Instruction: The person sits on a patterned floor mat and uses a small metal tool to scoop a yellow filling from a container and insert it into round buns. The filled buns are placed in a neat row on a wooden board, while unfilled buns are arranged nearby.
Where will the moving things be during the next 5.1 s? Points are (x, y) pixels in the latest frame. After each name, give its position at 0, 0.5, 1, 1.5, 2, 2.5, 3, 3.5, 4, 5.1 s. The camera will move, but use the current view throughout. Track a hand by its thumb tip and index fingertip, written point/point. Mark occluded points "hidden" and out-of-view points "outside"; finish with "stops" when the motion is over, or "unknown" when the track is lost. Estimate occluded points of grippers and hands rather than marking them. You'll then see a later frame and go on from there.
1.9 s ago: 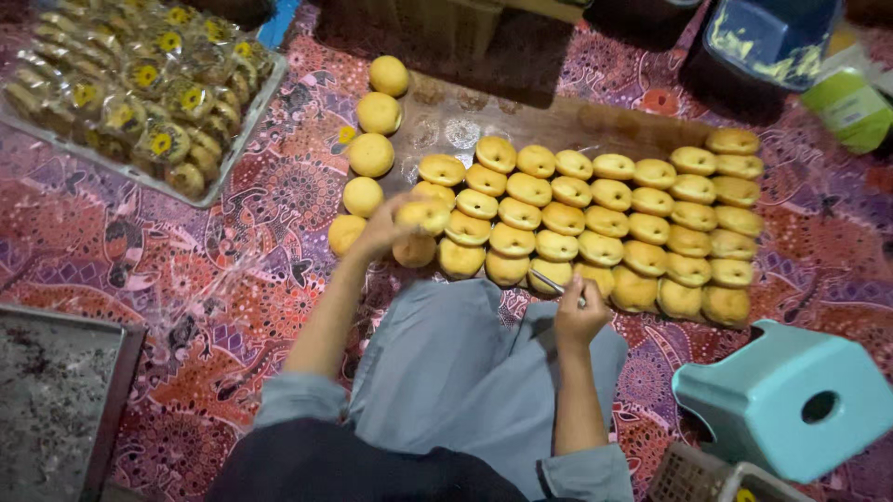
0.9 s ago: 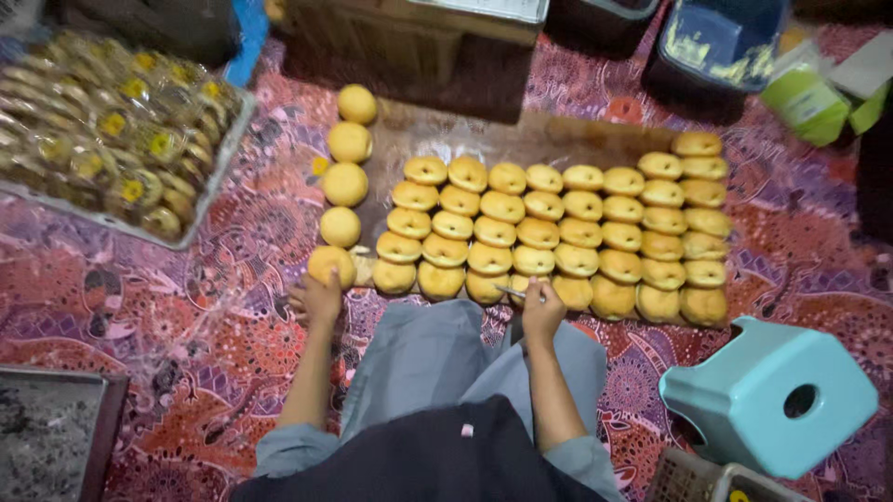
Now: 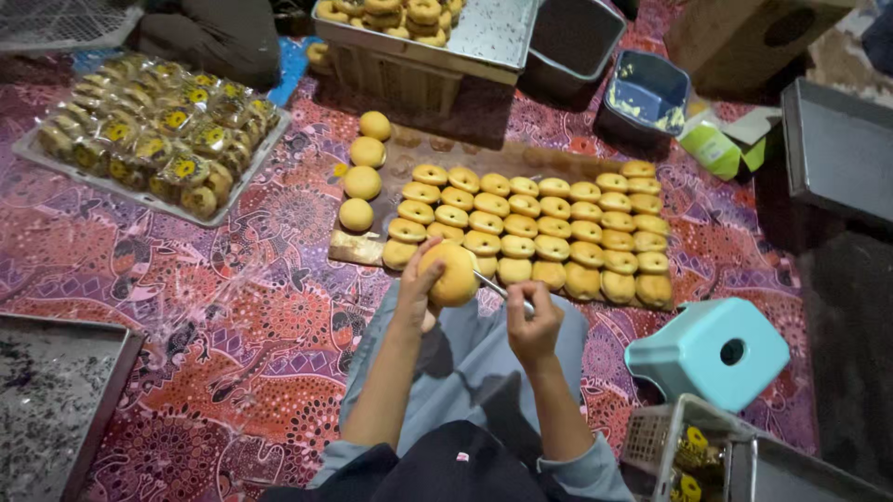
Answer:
small metal tool: (497, 289) (489, 299) (499, 298) (490, 294) (498, 305) (483, 302) (443, 306) (489, 299) (500, 301) (475, 286)
round golden bun: (449, 275) (459, 300) (467, 297) (456, 301) (466, 310) (453, 313) (408, 309) (346, 246) (361, 259) (350, 244)
round golden bun: (356, 215) (356, 215) (356, 215) (356, 215) (356, 215) (356, 215) (356, 215) (356, 215) (356, 215) (432, 263)
left hand: (441, 263)/(437, 239) (466, 283)/(462, 268) (460, 274)/(462, 269) (462, 275)/(465, 268) (469, 279)/(476, 276) (449, 284)/(453, 278) (422, 331)/(404, 290) (346, 261)/(340, 228) (348, 271)/(357, 241) (416, 244)/(425, 237)
right hand: (515, 284)/(516, 291) (482, 290)/(486, 303) (500, 284)/(498, 295) (480, 283)/(478, 294) (487, 293)/(482, 308) (475, 293)/(476, 308) (457, 289)/(458, 297) (502, 282)/(504, 295) (510, 288)/(506, 296) (492, 284)/(491, 288)

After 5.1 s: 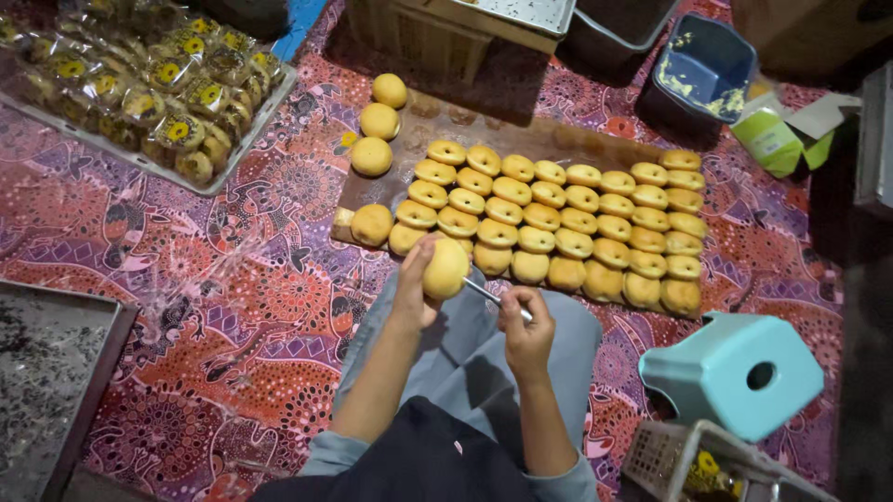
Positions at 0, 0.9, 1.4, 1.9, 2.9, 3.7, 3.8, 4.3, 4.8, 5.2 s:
small metal tool: (488, 296) (503, 342) (494, 324) (475, 310) (476, 308) (456, 279) (456, 275) (480, 315) (492, 329) (489, 332)
round golden bun: (442, 268) (465, 332) (455, 341) (440, 317) (359, 204) stops
round golden bun: (370, 156) (370, 156) (370, 156) (370, 156) (370, 156) (380, 238) (394, 256) (444, 297) (457, 324) (449, 328)
left hand: (427, 245)/(438, 236) (469, 299)/(474, 295) (468, 308)/(472, 309) (458, 300)/(448, 286) (335, 184)/(330, 189) (371, 237)/(366, 216) (386, 250)/(383, 228) (440, 280)/(446, 263) (467, 299)/(473, 291) (458, 303)/(463, 295)
right hand: (507, 296)/(506, 300) (489, 326)/(494, 329) (481, 314)/(479, 328) (470, 293)/(472, 307) (494, 293)/(490, 308) (470, 279)/(468, 283) (475, 279)/(473, 283) (500, 309)/(499, 318) (481, 310)/(485, 325) (476, 312)/(476, 325)

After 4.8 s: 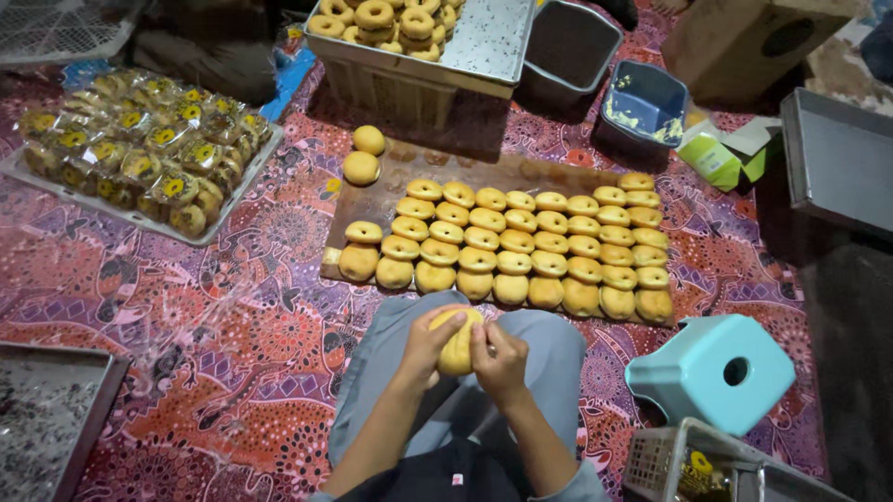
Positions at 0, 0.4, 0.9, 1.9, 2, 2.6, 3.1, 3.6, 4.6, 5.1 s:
small metal tool: (488, 344) (486, 348) (460, 303) (492, 285) (492, 285) (462, 279) (448, 281) (479, 308) (458, 293) (534, 289)
round golden bun: (455, 342) (448, 347) (430, 307) (360, 219) stops
round golden bun: (360, 167) (360, 167) (360, 167) (360, 167) (360, 167) (389, 209) (413, 267) (445, 312) (436, 295) (370, 201)
left hand: (463, 317)/(468, 309) (455, 322)/(458, 314) (453, 334)/(422, 289) (344, 234)/(344, 225) (339, 225)/(341, 217) (390, 206)/(373, 190) (418, 260)/(415, 242) (456, 289)/(459, 282) (448, 318)/(434, 271) (359, 214)/(375, 197)
right hand: (477, 327)/(482, 342) (472, 330)/(473, 343) (453, 288)/(453, 294) (508, 271)/(508, 283) (510, 272)/(508, 283) (475, 276)/(476, 279) (461, 270)/(464, 282) (468, 295)/(471, 309) (459, 276)/(462, 288) (550, 278)/(541, 287)

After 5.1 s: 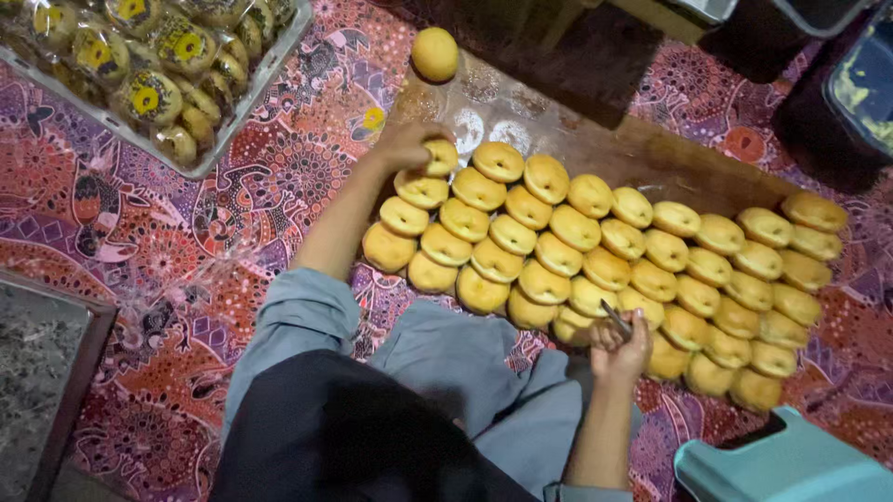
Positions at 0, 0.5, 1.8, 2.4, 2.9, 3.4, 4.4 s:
small metal tool: (615, 319) (614, 305) (530, 405) (520, 386) (527, 351) (605, 308) (525, 95)
round golden bun: (434, 54) (425, 41) (501, 389) (480, 379) (490, 349) (457, 126) (426, 124)
left hand: (419, 166)/(443, 143) (421, 45)/(392, 29) (500, 349)/(510, 339) (488, 338)/(497, 334) (507, 365)/(490, 307) (450, 130)/(462, 107) (326, 245)/(296, 236)
right hand: (642, 312)/(626, 322) (639, 295)/(625, 305) (538, 381)/(531, 390) (511, 363)/(505, 367) (519, 324)/(517, 328) (628, 308)/(618, 314) (531, 221)/(545, 191)

